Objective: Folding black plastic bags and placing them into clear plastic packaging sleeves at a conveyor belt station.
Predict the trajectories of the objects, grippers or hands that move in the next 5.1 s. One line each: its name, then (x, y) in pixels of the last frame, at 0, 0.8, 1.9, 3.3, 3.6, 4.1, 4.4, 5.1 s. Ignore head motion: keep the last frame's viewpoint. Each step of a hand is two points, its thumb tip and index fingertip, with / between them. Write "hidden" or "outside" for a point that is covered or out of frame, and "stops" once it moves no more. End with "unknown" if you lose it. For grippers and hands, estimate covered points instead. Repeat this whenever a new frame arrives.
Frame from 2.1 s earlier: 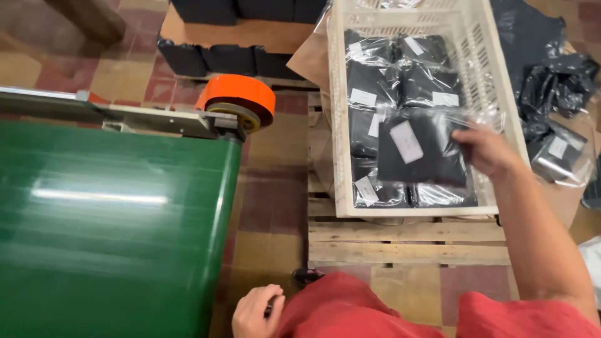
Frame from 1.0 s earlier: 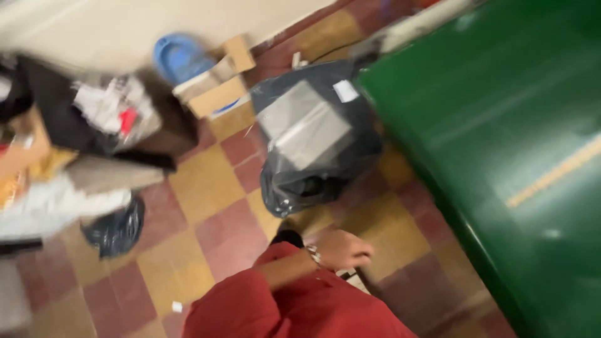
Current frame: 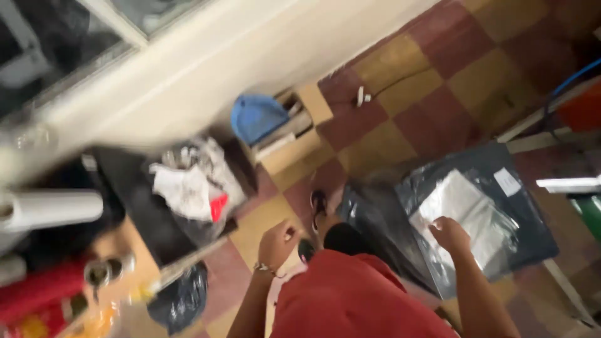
left hand: (300, 232)/(294, 235) (380, 49)/(382, 47) outside outside outside outside outside outside
right hand: (431, 223)/(435, 217) outside outside outside outside outside outside outside

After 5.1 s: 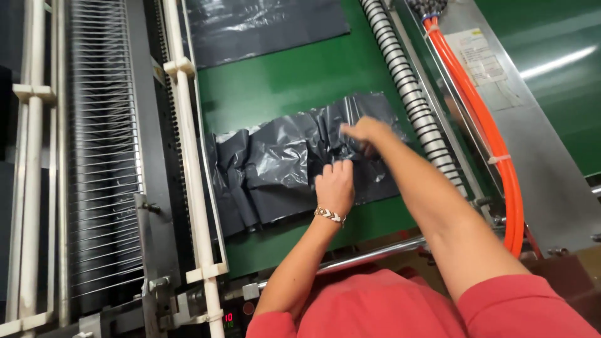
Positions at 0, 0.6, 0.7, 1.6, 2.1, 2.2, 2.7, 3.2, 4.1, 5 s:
wrinkled black plastic bag: (299, 160) (302, 157) (304, 158) (306, 159) (286, 133) (291, 122) (303, 160) (303, 155) (265, 86) (333, 180)
left hand: (349, 173)/(348, 170) (330, 200)/(312, 178) (326, 197)/(309, 178) (306, 164)/(301, 157) (352, 186)/(344, 168) (336, 174)/(323, 161) (283, 203)/(279, 205) (314, 168)/(304, 149) (308, 177)/(236, 167) (251, 45)/(246, 29)
right hand: (337, 131)/(360, 133) (381, 127)/(382, 125) (382, 135)/(384, 132) (315, 138)/(318, 132) (287, 68)/(289, 39) (319, 60)/(319, 44) (383, 122)/(379, 103) (370, 130)/(377, 108) outside (248, 10)/outside

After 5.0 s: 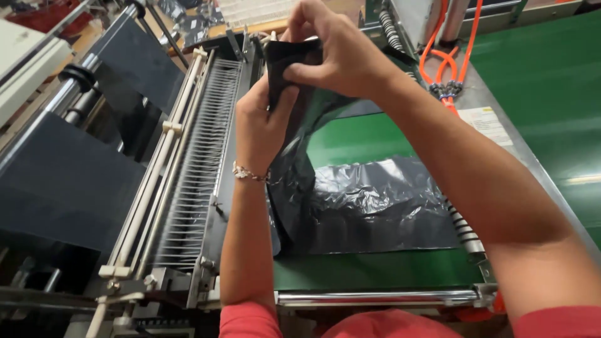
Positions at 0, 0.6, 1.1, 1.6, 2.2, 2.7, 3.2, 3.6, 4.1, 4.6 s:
wrinkled black plastic bag: (300, 127) (329, 140) (348, 113) (357, 104) (357, 195) (361, 198) (361, 199) (357, 198) (359, 205) (352, 203)
left hand: (292, 90)/(292, 84) (291, 96)/(291, 84) (293, 154)/(289, 139) (261, 137)/(263, 135) (318, 222)/(319, 226) (293, 221)/(296, 222) (284, 232)/(285, 231) (292, 244)/(285, 243) (335, 213)/(330, 196) (305, 194)/(281, 184)
right hand: (291, 74)/(292, 42) (286, 82)/(288, 67) unknown

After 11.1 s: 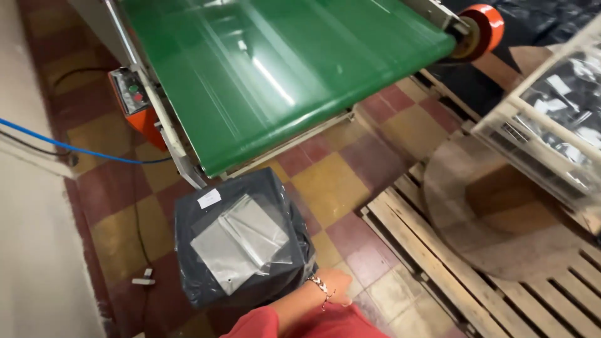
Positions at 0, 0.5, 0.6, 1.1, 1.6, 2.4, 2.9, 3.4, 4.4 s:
clear plastic packaging sleeve: (240, 242) (240, 242) (240, 242) (240, 242) (240, 242) (255, 250) (257, 251) (259, 257) (259, 244)
left hand: (350, 302)/(344, 286) (364, 240)/(353, 235) (369, 215)/(359, 214) (375, 204)/(360, 202) (295, 192)/(277, 198) (239, 286)/(236, 288) (238, 287)/(239, 288) (237, 292)/(240, 293) (232, 280)/(233, 280)

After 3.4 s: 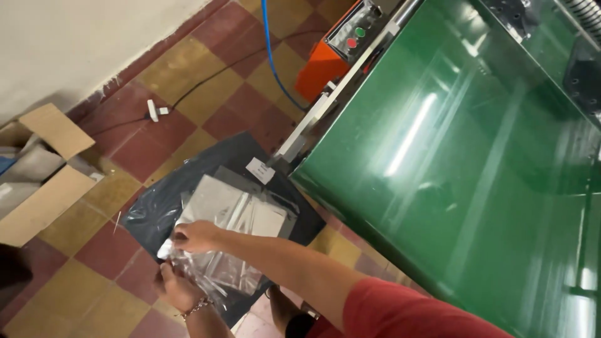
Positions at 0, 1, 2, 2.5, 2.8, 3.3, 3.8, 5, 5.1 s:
clear plastic packaging sleeve: (221, 258) (236, 247) (235, 249) (238, 250) (240, 248) (230, 250) (242, 246) hidden hidden
left hand: (166, 262)/(167, 265) (181, 245)/(181, 244) (181, 244)/(181, 242) (184, 244)/(182, 240) (187, 243)/(183, 241) (173, 250)/(163, 246) (220, 248)/(196, 245) outside/(553, 336) outside/(552, 336)
right hand: (170, 243)/(176, 239) (184, 242)/(184, 237) (187, 237)/(189, 233) (189, 240)/(192, 235) (192, 236)/(195, 237) (183, 241)/(190, 228) (254, 279)/(244, 261) outside outside

